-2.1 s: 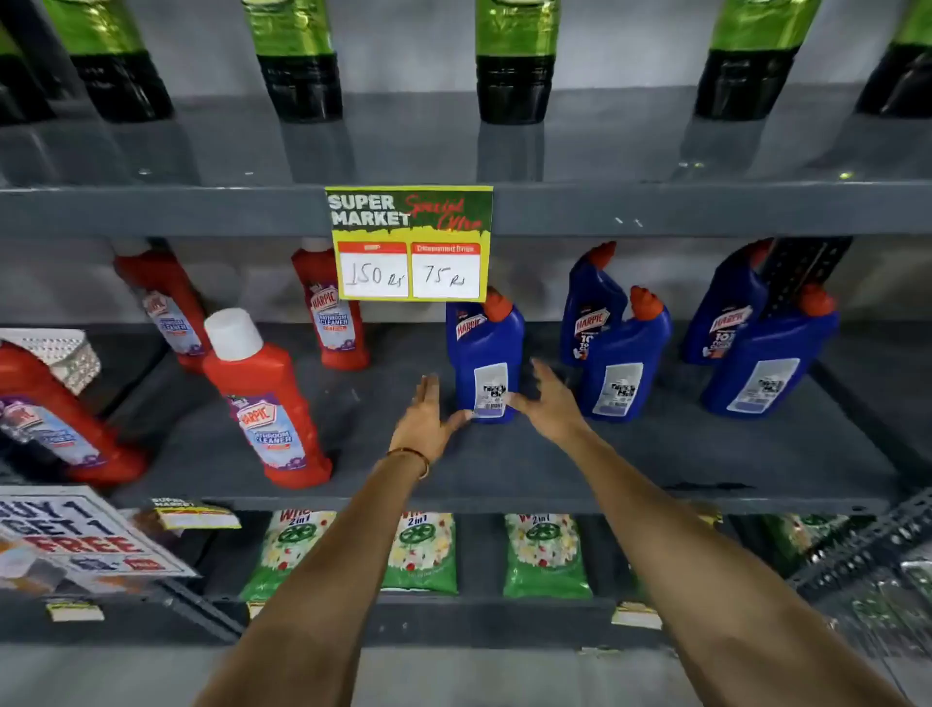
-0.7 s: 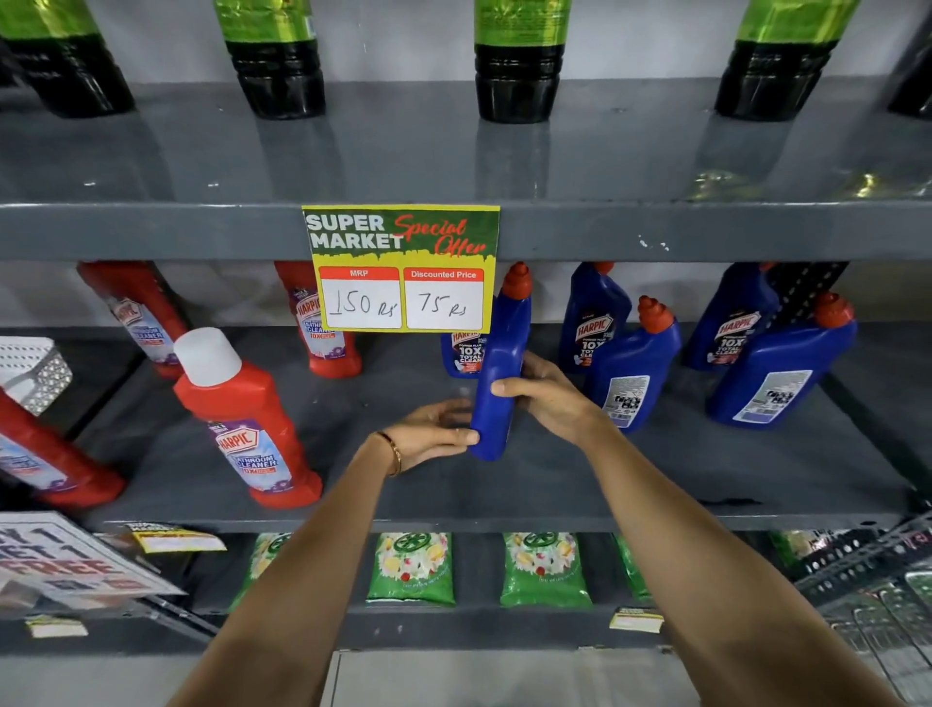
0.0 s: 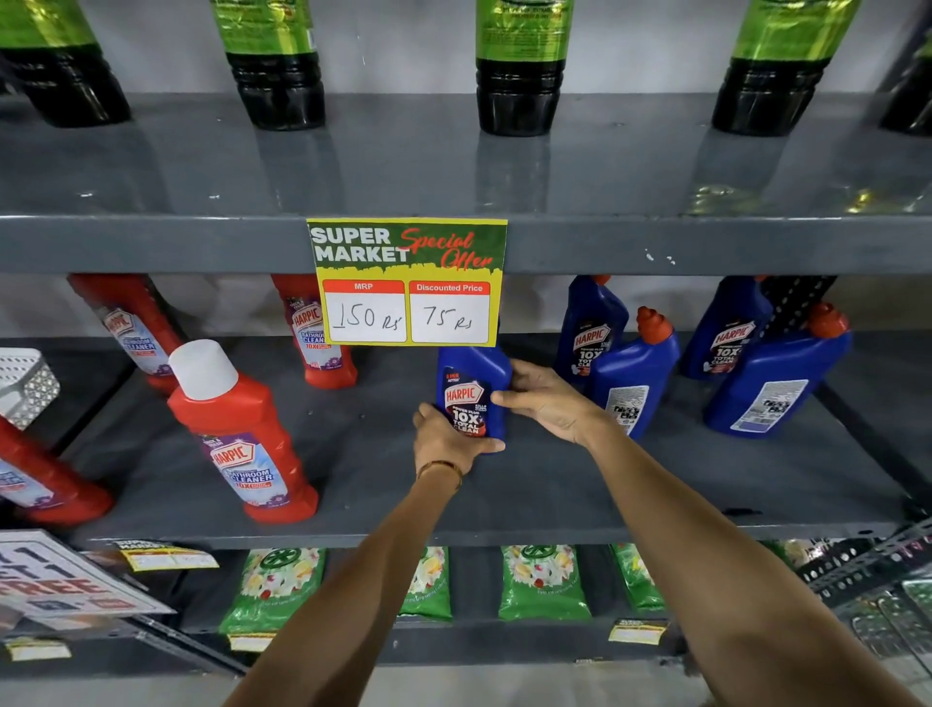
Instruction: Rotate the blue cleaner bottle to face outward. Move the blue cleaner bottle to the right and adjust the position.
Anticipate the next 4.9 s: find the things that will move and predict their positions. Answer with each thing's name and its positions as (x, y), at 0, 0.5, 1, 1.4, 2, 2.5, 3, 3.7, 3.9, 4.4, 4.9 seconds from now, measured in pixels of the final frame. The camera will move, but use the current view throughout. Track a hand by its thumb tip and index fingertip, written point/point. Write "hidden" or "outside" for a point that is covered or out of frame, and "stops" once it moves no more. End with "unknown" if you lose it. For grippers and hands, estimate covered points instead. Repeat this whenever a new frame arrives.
blue Harpic cleaner bottle: (472, 382) (468, 390) (469, 401) (470, 391) stops
blue Harpic cleaner bottle: (633, 379) (633, 379) (633, 379) (633, 379) (632, 377) (649, 358) (671, 374) (633, 373) (631, 384) stops
left hand: (506, 445)/(446, 415) (496, 443)/(445, 425) (482, 462)/(441, 446) (574, 474)/(542, 440) (619, 431)/(594, 402) (643, 413)/(601, 399) (621, 439)/(613, 410) (643, 430)/(593, 404) (640, 438)/(591, 415) (623, 449)/(582, 430) (703, 461)/(668, 434)
right hand: (490, 399)/(481, 364) (489, 408)/(477, 371) (518, 420)/(527, 395) (622, 459)/(632, 460) (636, 417)/(631, 390) (615, 402)/(623, 353) (664, 399)/(641, 363) (659, 386)/(643, 352) (656, 395)/(638, 362) (676, 406)/(670, 381) (777, 429)/(791, 416)

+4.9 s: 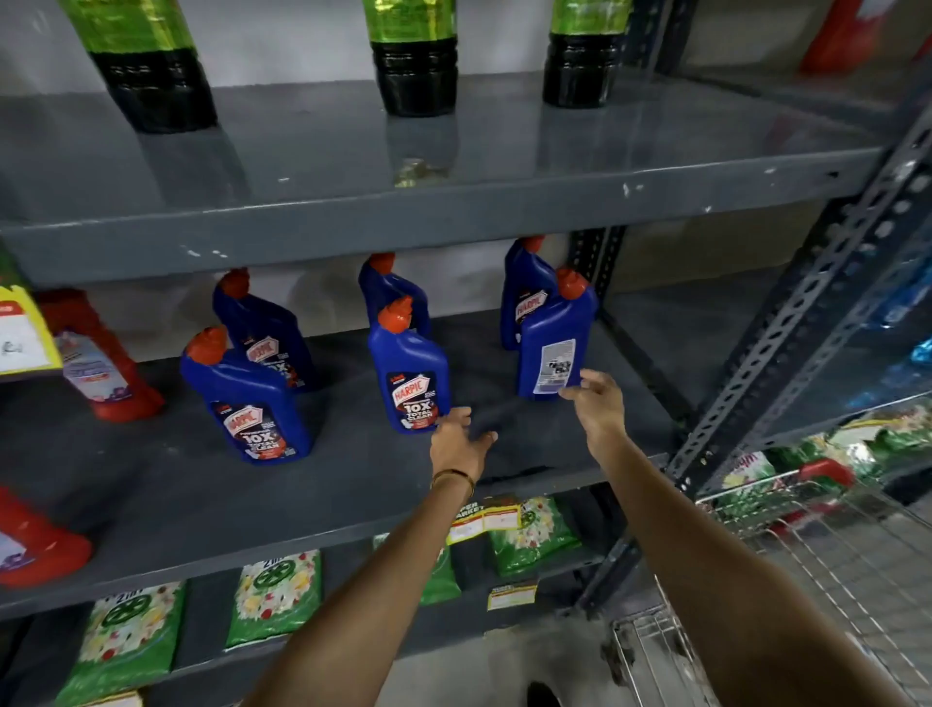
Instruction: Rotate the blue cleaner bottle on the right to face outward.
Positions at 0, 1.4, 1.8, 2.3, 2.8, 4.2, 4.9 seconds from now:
blue Harpic cleaner bottle: (555, 340) (560, 341) (570, 342) (554, 334) (554, 341) (586, 389) (594, 395)
left hand: (494, 431)/(469, 410) (551, 394)/(530, 372) (569, 389)/(557, 369) (571, 378)/(525, 366) (555, 380)/(526, 384) (563, 429)/(538, 429) (566, 440)/(539, 438)
right hand: (560, 389)/(576, 375) (551, 368)/(546, 349) (581, 348)/(553, 337) (580, 343)/(569, 317) (581, 351)/(567, 358) (607, 406)/(597, 415) (612, 410)/(600, 419)

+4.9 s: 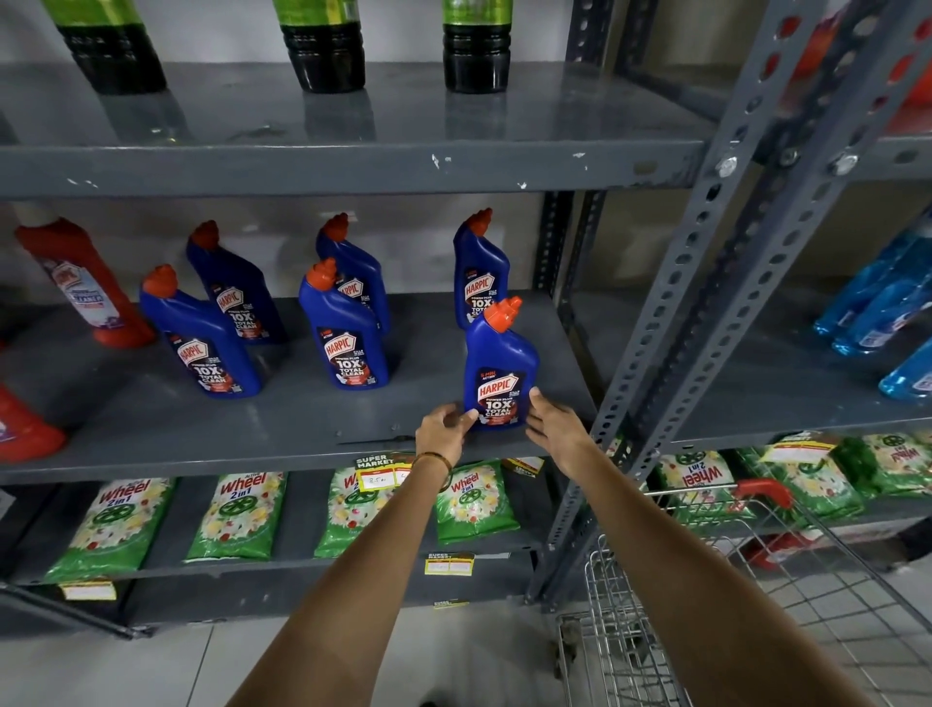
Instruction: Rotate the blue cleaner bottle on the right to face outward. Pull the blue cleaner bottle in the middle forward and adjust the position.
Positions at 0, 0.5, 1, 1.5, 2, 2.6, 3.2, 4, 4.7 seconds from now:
blue Harpic cleaner bottle: (344, 331) (344, 331) (344, 331) (344, 331) (344, 335) (334, 371) stops
left hand: (476, 410)/(459, 408) (380, 410)/(377, 415) (294, 403)/(297, 408) (327, 382)/(312, 370) (336, 382)/(328, 369) (326, 420)/(320, 406) (317, 432)/(310, 412) (185, 442)/(185, 425) (190, 396)/(184, 380)
right hand: (526, 389)/(522, 399) (526, 412)/(524, 414) (409, 419)/(427, 405) (371, 385)/(397, 357) (367, 386)/(377, 362) (362, 424)/(372, 400) (367, 442)/(375, 409) (292, 458)/(316, 443) (228, 392)/(266, 366)

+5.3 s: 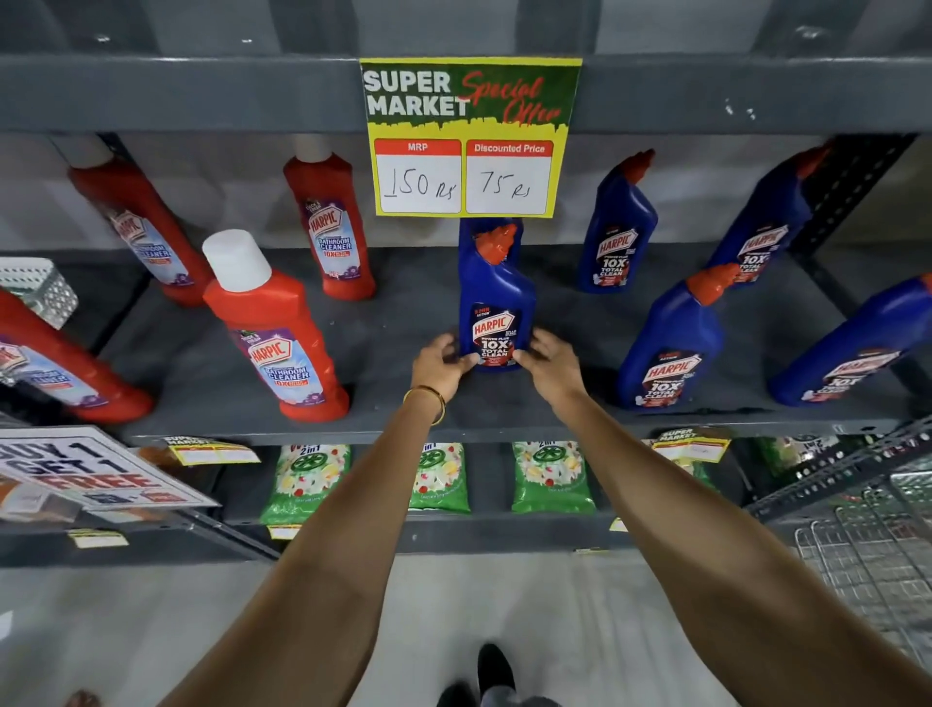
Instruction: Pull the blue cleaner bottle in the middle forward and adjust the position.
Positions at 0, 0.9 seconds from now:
blue Harpic cleaner bottle: (495, 306) (500, 347)
left hand: (479, 355)/(456, 338) (479, 394)/(463, 381)
right hand: (514, 354)/(522, 330) (521, 395)/(530, 369)

